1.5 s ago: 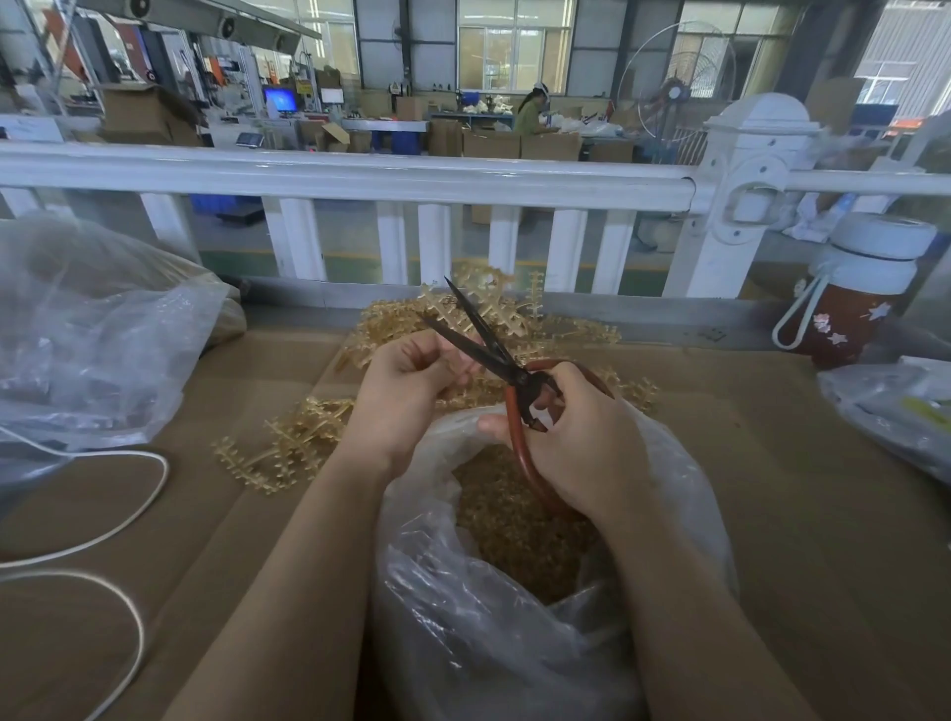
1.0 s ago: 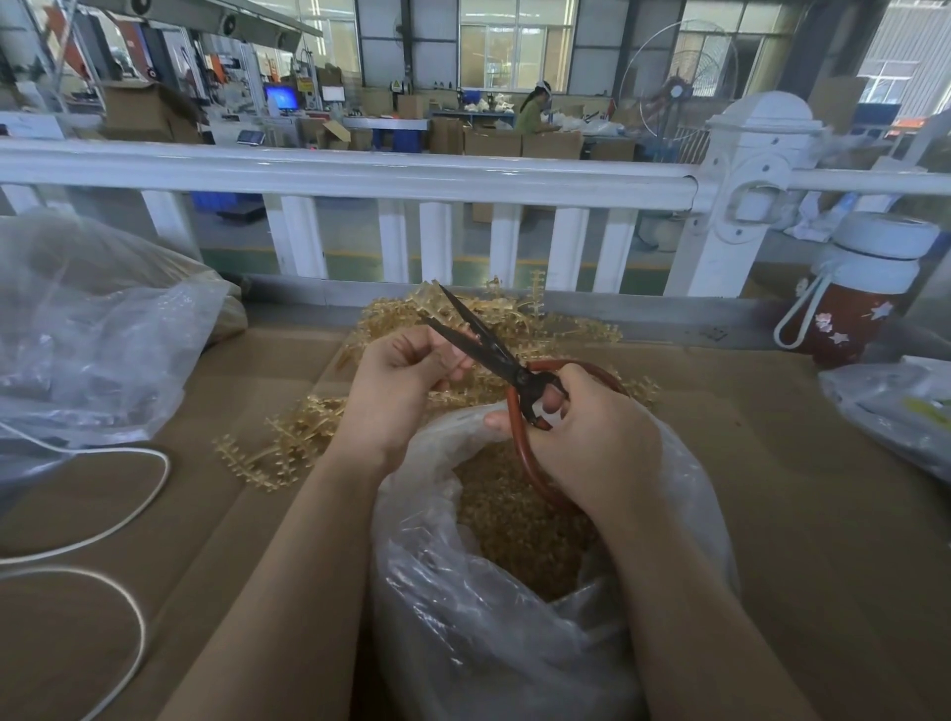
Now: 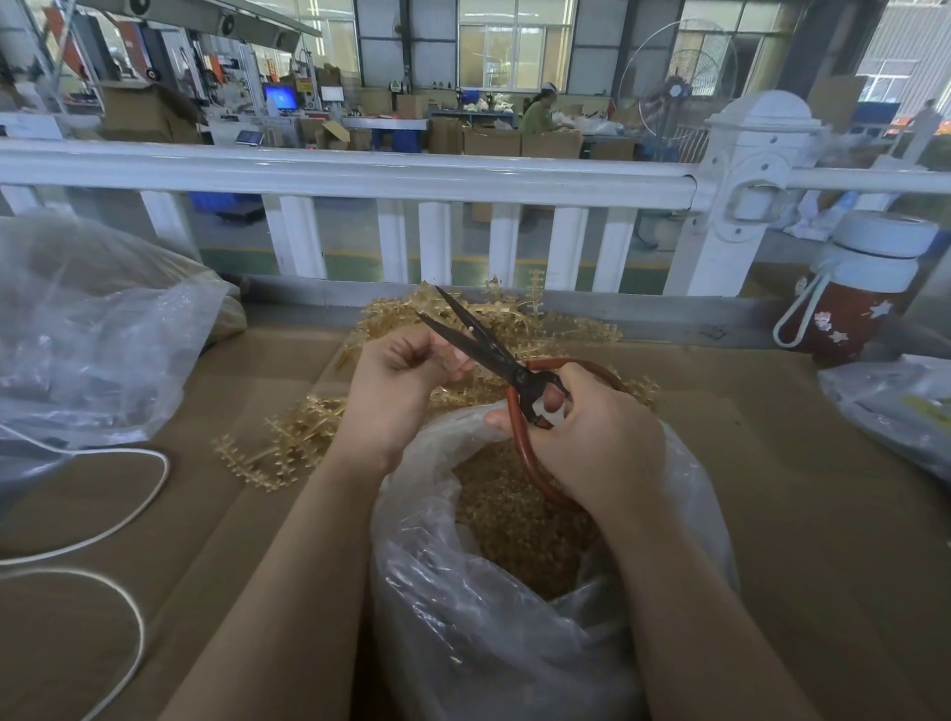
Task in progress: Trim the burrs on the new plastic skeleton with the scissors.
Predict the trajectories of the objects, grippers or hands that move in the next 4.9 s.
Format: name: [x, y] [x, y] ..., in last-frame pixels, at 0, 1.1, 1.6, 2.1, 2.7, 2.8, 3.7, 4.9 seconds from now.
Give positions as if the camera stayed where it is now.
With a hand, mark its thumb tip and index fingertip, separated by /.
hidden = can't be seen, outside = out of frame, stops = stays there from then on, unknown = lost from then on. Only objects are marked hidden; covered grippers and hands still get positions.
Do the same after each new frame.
red-handled scissors: [523, 381] [539, 362] [528, 373] [524, 379] stops
golden plastic skeleton: [458, 345] [509, 374] [489, 370] [477, 372] [478, 370] [478, 370] [466, 359] [458, 355]
left hand: [459, 355]/[470, 357] [508, 380]/[511, 381] [491, 355]/[491, 360] [471, 359]/[471, 359] [469, 362]/[472, 360] [470, 361]/[473, 358] [456, 350]/[466, 347] [451, 345]/[465, 344]
right hand: [484, 414]/[544, 409] [508, 391]/[514, 392] [485, 405]/[519, 392] [480, 421]/[535, 400] [492, 412]/[545, 410] [490, 408]/[547, 410] [493, 406]/[550, 419] [505, 398]/[545, 414]

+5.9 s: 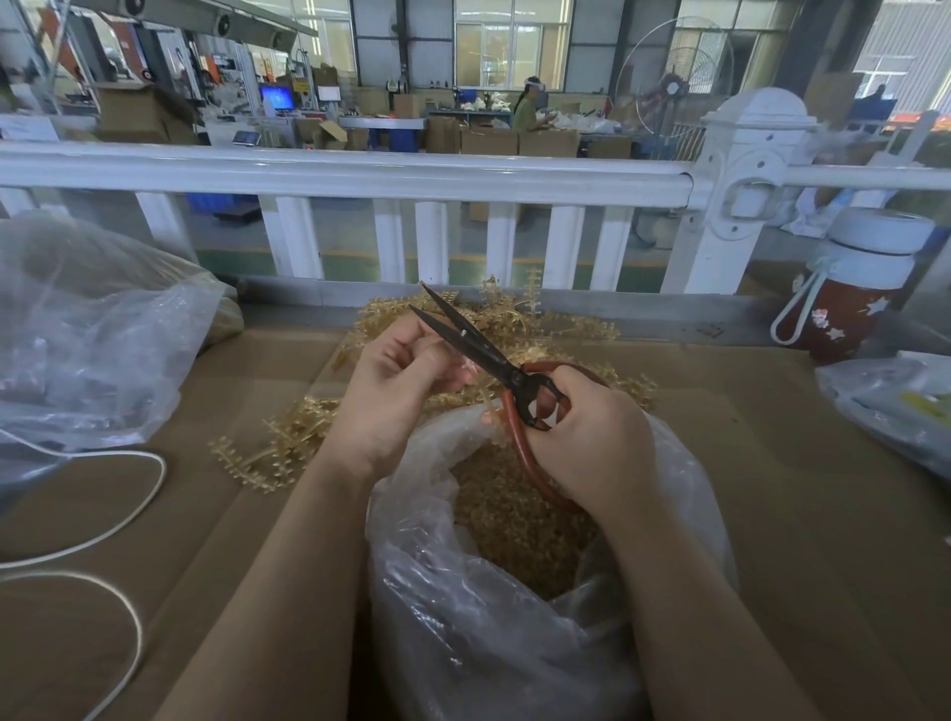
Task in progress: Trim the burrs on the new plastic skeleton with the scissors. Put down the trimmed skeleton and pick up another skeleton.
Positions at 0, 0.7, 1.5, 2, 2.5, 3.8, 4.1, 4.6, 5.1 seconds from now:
red-handled scissors: [519, 382] [496, 406] [562, 357] [559, 359] [557, 361] [573, 347] [578, 343] [619, 332] [617, 331]
golden plastic skeleton: [450, 357] [408, 383] [420, 366] [405, 342] hidden hidden hidden hidden hidden
golden plastic skeleton: hidden hidden hidden hidden [322, 416] [479, 345] [477, 349] [502, 372] [491, 377]
left hand: [457, 350]/[472, 338] [396, 333]/[406, 331] [399, 330]/[395, 333] [321, 324]/[322, 333] [278, 388]/[259, 396] [456, 319]/[468, 324] [463, 321]/[475, 328] [518, 412]/[517, 399] [538, 441]/[539, 429]
right hand: [498, 401]/[539, 418] [466, 431]/[498, 402] [533, 368]/[547, 402] [530, 374]/[547, 403] [528, 374]/[547, 405] [536, 356]/[522, 386] [536, 371]/[527, 380] [562, 349]/[553, 366] [563, 352]/[545, 363]

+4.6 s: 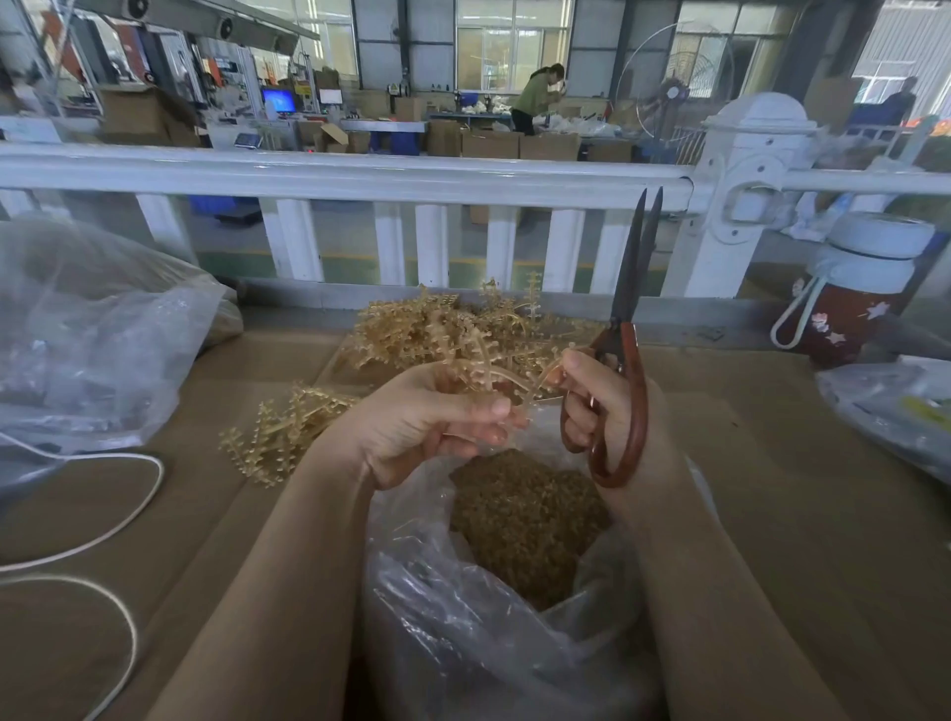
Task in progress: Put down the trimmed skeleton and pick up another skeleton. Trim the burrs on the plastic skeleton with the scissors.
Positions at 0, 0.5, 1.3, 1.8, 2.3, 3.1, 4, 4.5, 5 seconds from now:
red-handled scissors: [620, 336] [617, 335] [560, 353] [547, 366] [534, 384] stops
golden plastic skeleton: [502, 376] [491, 380] [464, 361] [439, 352] [414, 341] [413, 332] [413, 333] stops
left hand: [518, 416]/[517, 403] [538, 445]/[539, 433] [533, 383]/[518, 369] [496, 370]/[497, 360] [477, 356]/[483, 368] [480, 352]/[490, 364] [481, 358]/[486, 353] [475, 362]/[479, 356] [488, 373]/[481, 367]
right hand: [562, 352]/[553, 370] [563, 356]/[545, 366] [518, 385]/[519, 392] [502, 400]/[533, 382] [491, 424]/[535, 398] [500, 420]/[528, 395] [504, 414]/[540, 409] stops

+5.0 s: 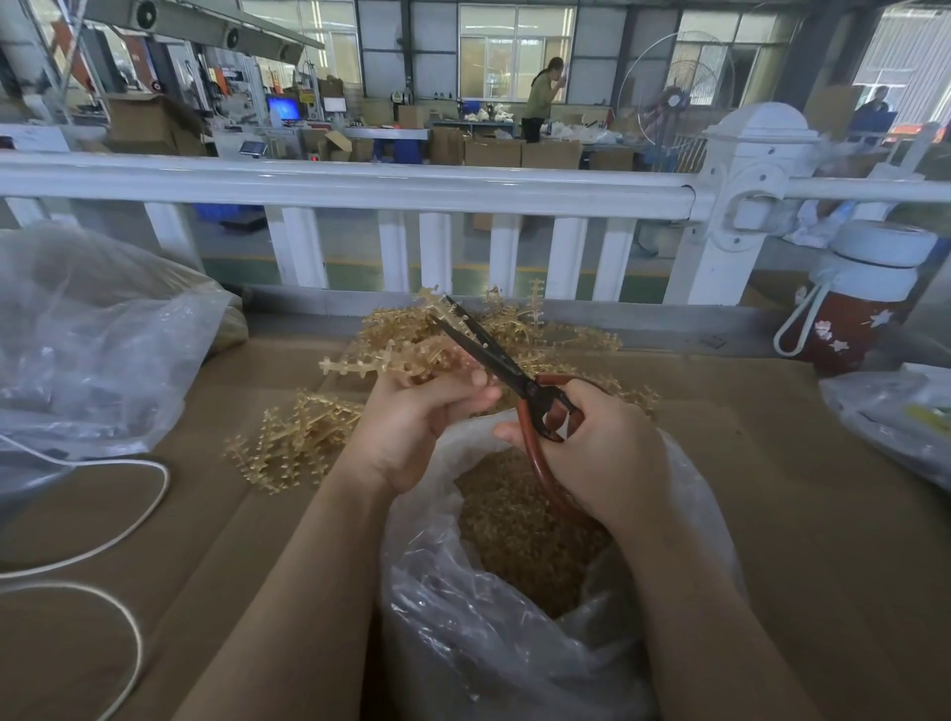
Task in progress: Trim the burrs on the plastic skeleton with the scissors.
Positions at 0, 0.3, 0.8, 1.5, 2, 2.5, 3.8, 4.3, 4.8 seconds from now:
red-handled scissors: [533, 392] [533, 391] [533, 394] [568, 363] [564, 363] [544, 372] [525, 395] stops
golden plastic skeleton: [416, 348] [413, 347] [409, 343] [488, 373] [487, 375] [483, 368] [463, 363] stops
left hand: [490, 381]/[484, 375] [471, 362]/[483, 358] [454, 350]/[465, 347] [495, 379]/[499, 353] [487, 395]/[499, 382] [491, 367]/[494, 369] [465, 367]/[474, 369] [459, 363]/[475, 360] [461, 361]/[473, 361]
right hand: [503, 425]/[537, 413] [500, 422]/[537, 412] [500, 424]/[528, 420] [531, 390]/[534, 395] [531, 391]/[532, 402] [504, 399]/[530, 398] [484, 429]/[526, 403] stops

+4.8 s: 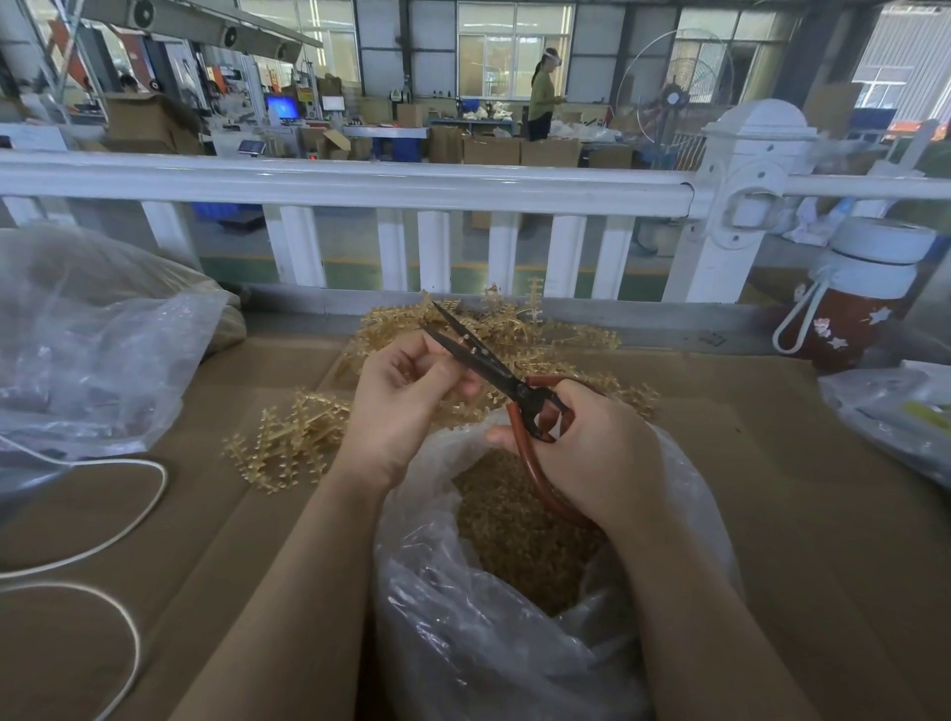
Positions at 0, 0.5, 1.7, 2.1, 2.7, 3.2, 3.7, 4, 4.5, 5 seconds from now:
red-handled scissors: [526, 395] [526, 396] [525, 395] [539, 381] [573, 357] [603, 347] [601, 346] [587, 349] [559, 356] [556, 356]
golden plastic skeleton: [464, 364] [464, 372] [465, 388] [464, 407] [491, 394] [511, 381] [511, 374] [502, 378] [486, 369] [467, 354]
left hand: [460, 360]/[472, 359] [465, 363]/[479, 361] [462, 370]/[490, 358] [463, 365]/[474, 375] [468, 338]/[493, 374] [497, 401]/[499, 398] [487, 393]/[504, 396] [535, 423]/[517, 418] [518, 387]/[519, 404] [486, 376]/[487, 373]
right hand: [482, 430]/[522, 404] [488, 426]/[529, 421] [489, 429]/[523, 414] [499, 411]/[529, 415] [531, 385]/[535, 395] [558, 370]/[557, 384] [558, 369]/[559, 383] [544, 371]/[546, 389] [505, 399]/[528, 389] [507, 391]/[531, 379]

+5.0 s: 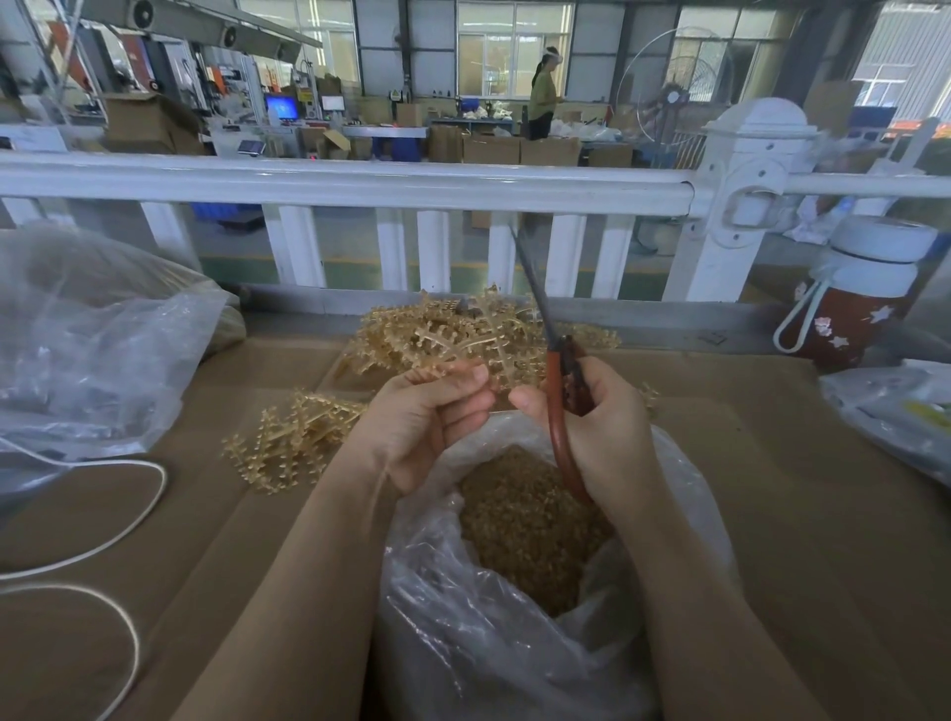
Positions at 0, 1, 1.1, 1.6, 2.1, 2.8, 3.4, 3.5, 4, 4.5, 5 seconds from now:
red-handled scissors: [557, 355] [515, 394] [514, 394] [511, 397] [512, 396] [514, 394] [516, 396] [519, 393] stops
golden plastic skeleton: [468, 354] [410, 343] [410, 342] [407, 342] [409, 341] [411, 340] [413, 344] stops
left hand: [487, 376]/[488, 373] [462, 365]/[463, 355] [461, 366]/[464, 355] [450, 366]/[459, 366] [456, 372]/[464, 374] [455, 365]/[459, 368] [456, 375]/[463, 377] [467, 376]/[467, 381] [461, 369]/[475, 382] [470, 361]/[477, 371] [470, 366]/[475, 364]
right hand: [509, 391]/[532, 379] [475, 442]/[519, 413] [475, 443]/[518, 414] [468, 451]/[523, 432] [471, 447]/[529, 436] [474, 444]/[516, 412] [478, 439]/[515, 406] [483, 437]/[516, 404] [476, 441]/[520, 421] [481, 435]/[522, 408] [481, 435]/[529, 408]

